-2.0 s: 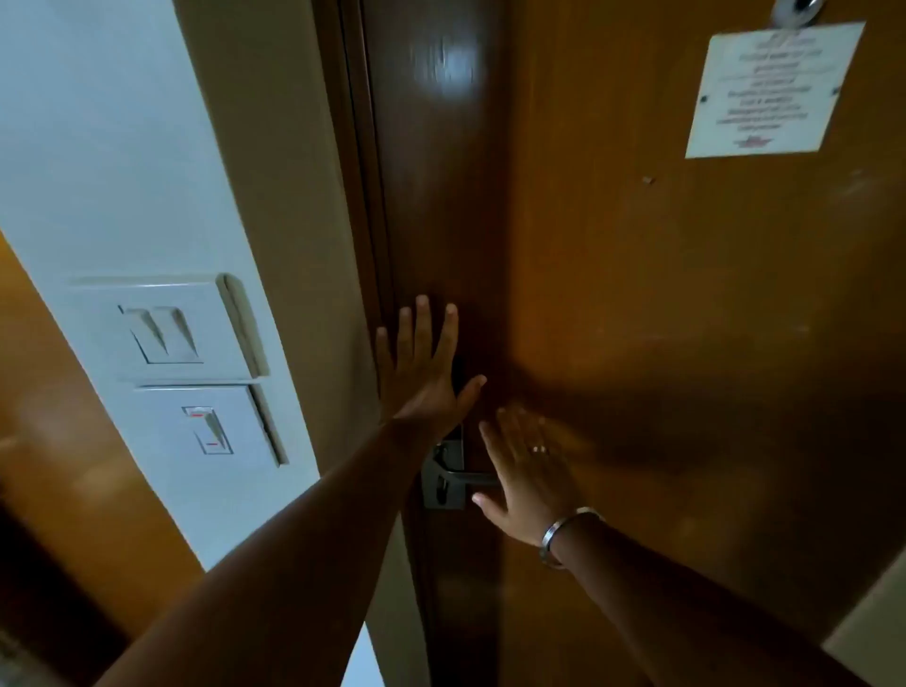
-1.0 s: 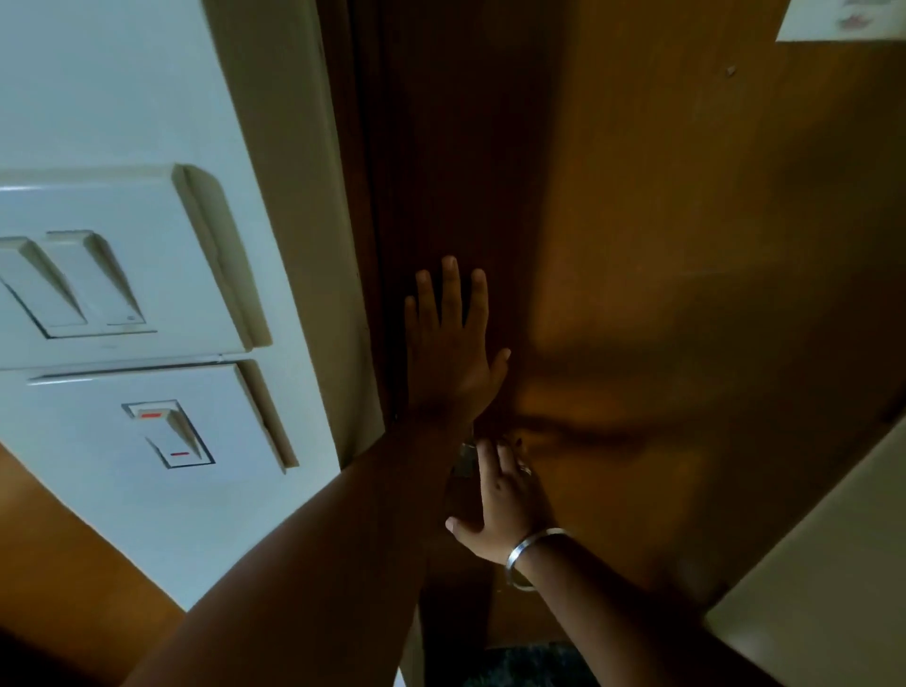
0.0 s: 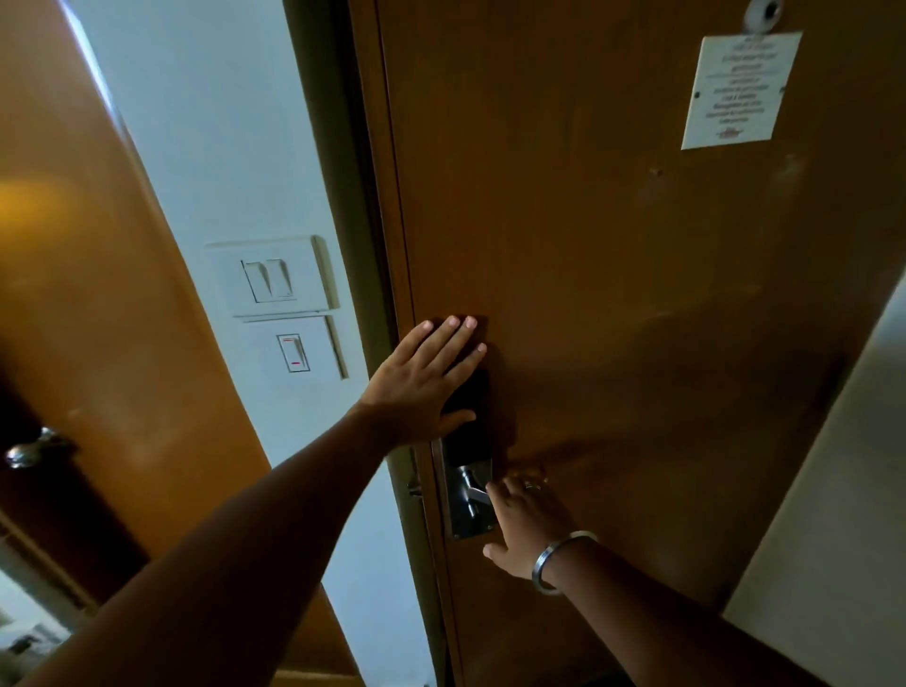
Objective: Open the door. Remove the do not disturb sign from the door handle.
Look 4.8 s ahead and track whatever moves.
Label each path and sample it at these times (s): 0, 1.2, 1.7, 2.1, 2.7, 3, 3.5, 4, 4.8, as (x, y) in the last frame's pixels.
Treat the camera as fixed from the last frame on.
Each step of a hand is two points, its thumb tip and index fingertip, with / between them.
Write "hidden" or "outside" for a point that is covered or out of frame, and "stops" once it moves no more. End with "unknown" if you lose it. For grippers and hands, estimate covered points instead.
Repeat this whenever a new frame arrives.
brown wooden door: (609, 326) (694, 408) outside outside outside outside outside outside outside
white do not disturb sign: hidden outside outside outside outside (588, 667) (592, 622) (615, 555) (527, 525)
left hand: (472, 407)/(475, 339) (501, 568)/(523, 488) (628, 633)/(670, 610) unknown
right hand: (484, 542)/(487, 478) (404, 614)/(457, 510) (613, 554)/(627, 453) (806, 653)/(828, 509) outside outside outside outside (695, 612)/(757, 649)

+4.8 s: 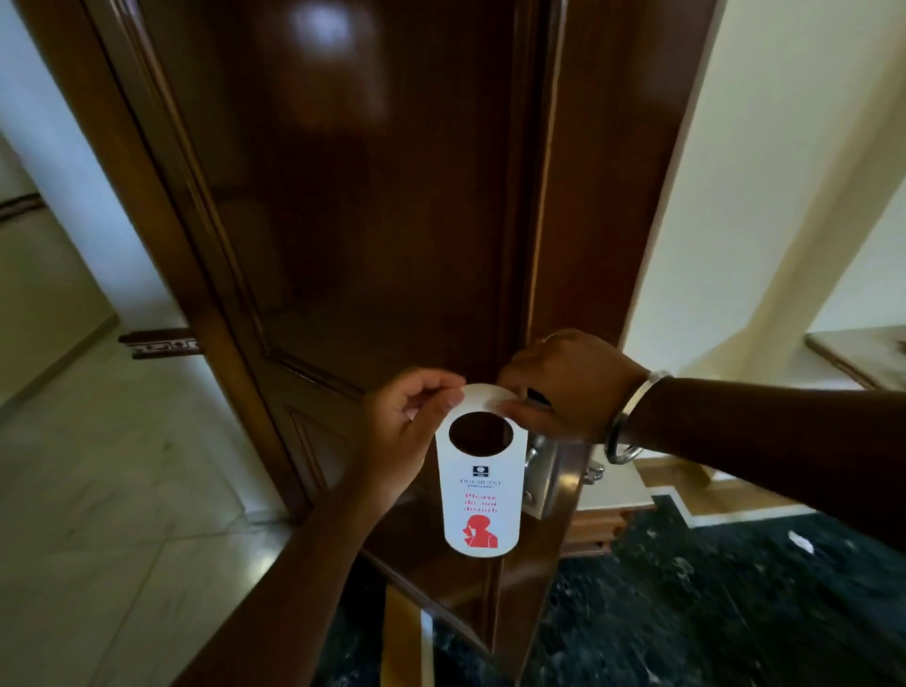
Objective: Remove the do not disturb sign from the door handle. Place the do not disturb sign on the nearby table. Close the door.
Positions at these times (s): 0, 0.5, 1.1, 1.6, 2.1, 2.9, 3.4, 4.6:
brown wooden door: (396, 305) (396, 305) (396, 305) (396, 305) (396, 305) (396, 305) (396, 305) (347, 325)
white do not disturb sign: (481, 475) (758, 462) (715, 374) (643, 360) (601, 426) (608, 442) (608, 442) hidden
left hand: (455, 391)/(460, 380) (655, 503)/(646, 494) (662, 397)/(656, 392) (616, 361)/(629, 382) (583, 417)/(592, 434) (560, 392)/(539, 372) (541, 356)/(513, 313) (534, 352)/(500, 295)
right hand: (492, 408)/(500, 393) (716, 376)/(715, 382) (692, 381)/(686, 377) (645, 373)/(643, 374) (609, 434)/(608, 436) (612, 381)/(598, 362) (554, 353)/(531, 327) (495, 402)/(459, 370)

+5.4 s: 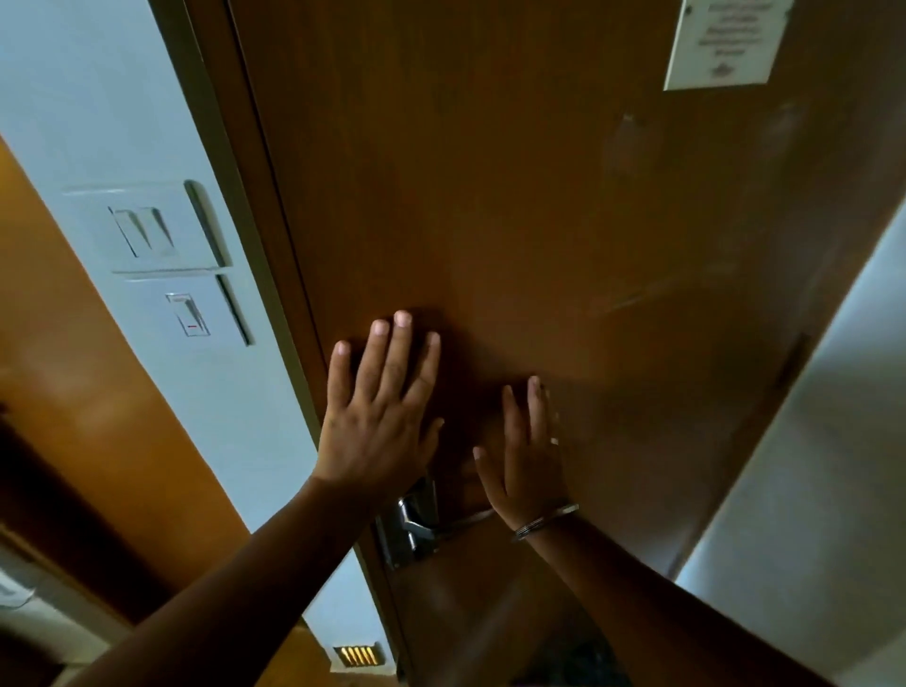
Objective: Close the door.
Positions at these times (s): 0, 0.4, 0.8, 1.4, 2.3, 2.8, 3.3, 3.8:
brown wooden door: (552, 312) (541, 266) (542, 231) (532, 217) (535, 211) (531, 199) stops
left hand: (436, 411)/(428, 331) (412, 338)/(377, 272) (426, 320)/(398, 249) (427, 310)/(407, 243) (427, 307)/(405, 241) (428, 302)/(408, 242) (428, 301)/(408, 240) (419, 229)/(384, 171)
right hand: (479, 442)/(505, 390) (472, 356)/(468, 292) (458, 326)/(449, 262) (452, 318)/(444, 249) (453, 319)/(446, 252) (456, 309)/(448, 250) (453, 312)/(448, 250) (446, 230)/(458, 161)

